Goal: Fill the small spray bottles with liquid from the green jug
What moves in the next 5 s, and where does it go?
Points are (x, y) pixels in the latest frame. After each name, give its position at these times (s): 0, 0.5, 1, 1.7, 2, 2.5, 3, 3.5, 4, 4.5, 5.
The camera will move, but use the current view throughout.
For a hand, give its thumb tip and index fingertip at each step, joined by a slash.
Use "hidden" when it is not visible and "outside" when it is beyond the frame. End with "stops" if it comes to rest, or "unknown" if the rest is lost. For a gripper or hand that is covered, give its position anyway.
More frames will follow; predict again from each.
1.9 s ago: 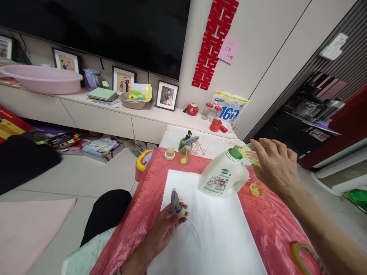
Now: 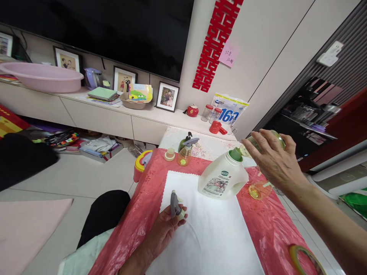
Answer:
round clear yellow spray bottle: (259, 143) (260, 143) (251, 214) (214, 249) (205, 249) (205, 257) (204, 258) (203, 256) (204, 257) (206, 257) (203, 265)
grey trigger spray head with tube: (175, 205) (175, 205) (173, 201) (172, 201) (180, 211) (182, 214) (180, 211) (181, 211) (183, 213) (184, 216) (188, 215)
left hand: (179, 216)/(181, 207) (178, 217)/(181, 207) (177, 209)/(178, 202) (181, 213)/(179, 202) (189, 226)/(188, 213) (190, 230)/(190, 217) (188, 225)/(186, 214) (190, 224)/(186, 216) (192, 228)/(189, 218) (193, 233)/(192, 220) (193, 233)/(196, 222)
right hand: (259, 149)/(246, 142) (261, 149)/(248, 142) (244, 223)/(247, 190) (209, 258)/(215, 226) (197, 260)/(208, 224) (197, 267)/(208, 231) (196, 267)/(208, 232) (197, 267)/(207, 232) (197, 267)/(208, 232) (199, 266)/(211, 233) (208, 269)/(207, 237)

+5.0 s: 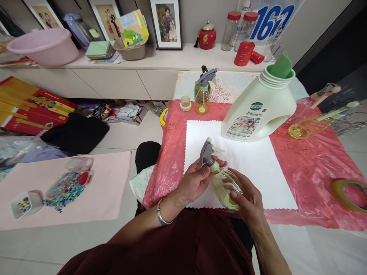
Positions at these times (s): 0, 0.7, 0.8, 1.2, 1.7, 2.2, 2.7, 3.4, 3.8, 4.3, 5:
round clear yellow spray bottle: (226, 188) (225, 189) (224, 188) (222, 189) (220, 189) (219, 191) (219, 191) (219, 193) (220, 194) (222, 197) (213, 185)
grey trigger spray head with tube: (207, 153) (209, 153) (209, 153) (209, 151) (211, 150) (209, 153) (210, 152) (213, 155) (211, 152) (215, 151) (211, 150)
left hand: (213, 167)/(217, 159) (217, 168)/(216, 157) (217, 167)/(215, 157) (216, 167)/(214, 159) (214, 165)/(213, 159) (214, 167)/(212, 164) (215, 166)/(215, 163) (211, 167)/(214, 167) (215, 171)/(213, 163) (213, 168)/(217, 162) (212, 166)/(213, 156)
right hand: (231, 191)/(230, 170) (229, 189)/(227, 171) (228, 188)/(226, 171) (226, 189)/(226, 171) (228, 188)/(222, 172) (228, 188)/(218, 173) (227, 188)/(218, 172) unknown

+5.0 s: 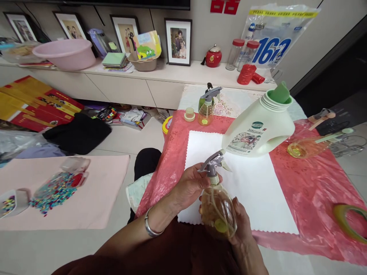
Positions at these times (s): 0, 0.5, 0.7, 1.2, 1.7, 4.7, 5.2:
round clear yellow spray bottle: (211, 200) (205, 191) (203, 161) (204, 130) stops
grey trigger spray head with tube: (213, 164) (215, 165) (222, 137) (217, 114) (211, 114) stops
grey trigger spray head with tube: (338, 135) (338, 135) (338, 135) (338, 135) (338, 135) (227, 176) (222, 167)
left hand: (213, 181)/(214, 170) (203, 169)/(205, 159) (192, 161)/(192, 153) (189, 171)/(197, 164) (190, 171)/(197, 165) (226, 206)/(232, 190) (239, 203)/(232, 173)

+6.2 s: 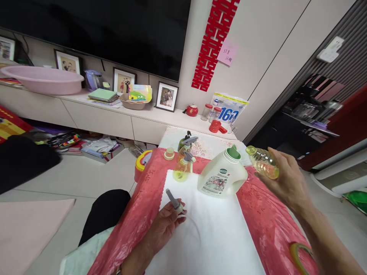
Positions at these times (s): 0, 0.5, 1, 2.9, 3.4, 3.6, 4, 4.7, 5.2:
ribbed clear yellow spray bottle: (264, 163) (255, 156) (253, 154) (239, 225) (214, 240) (208, 238) (202, 243) (204, 246) (200, 250)
grey trigger spray head with tube: (174, 202) (175, 202) (175, 202) (166, 193) (166, 192) (175, 198) (181, 205) stops
left hand: (178, 212)/(180, 202) (179, 212)/(180, 202) (179, 213)/(180, 202) (173, 198)/(171, 193) (176, 200)/(173, 192) (182, 210)/(181, 198) (190, 221)/(189, 207) (190, 223)/(191, 210) (190, 222)/(192, 215)
right hand: (260, 169)/(267, 149) (258, 160)/(255, 144) (262, 156)/(253, 142) (237, 234)/(239, 205) (213, 251)/(217, 221) (203, 251)/(212, 220) (195, 255)/(206, 222) (199, 257)/(212, 226) (199, 262)/(203, 230)

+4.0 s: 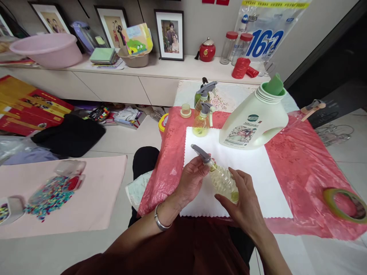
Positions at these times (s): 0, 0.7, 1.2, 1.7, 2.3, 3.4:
ribbed clear yellow spray bottle: (224, 183) (227, 186) (222, 188) (219, 192) (216, 183) (216, 185)
grey trigger spray head with tube: (202, 154) (204, 156) (203, 155) (197, 153) (193, 150) (193, 150)
left hand: (212, 167)/(210, 156) (212, 168)/(212, 158) (211, 167)/(213, 162) (204, 162)/(207, 159) (198, 156)/(201, 155) (197, 158)/(202, 157)
right hand: (218, 191)/(228, 168) (222, 192)/(235, 171) (222, 195)/(226, 174) (233, 178)/(214, 174) (219, 198)/(233, 177) (235, 188)/(219, 177)

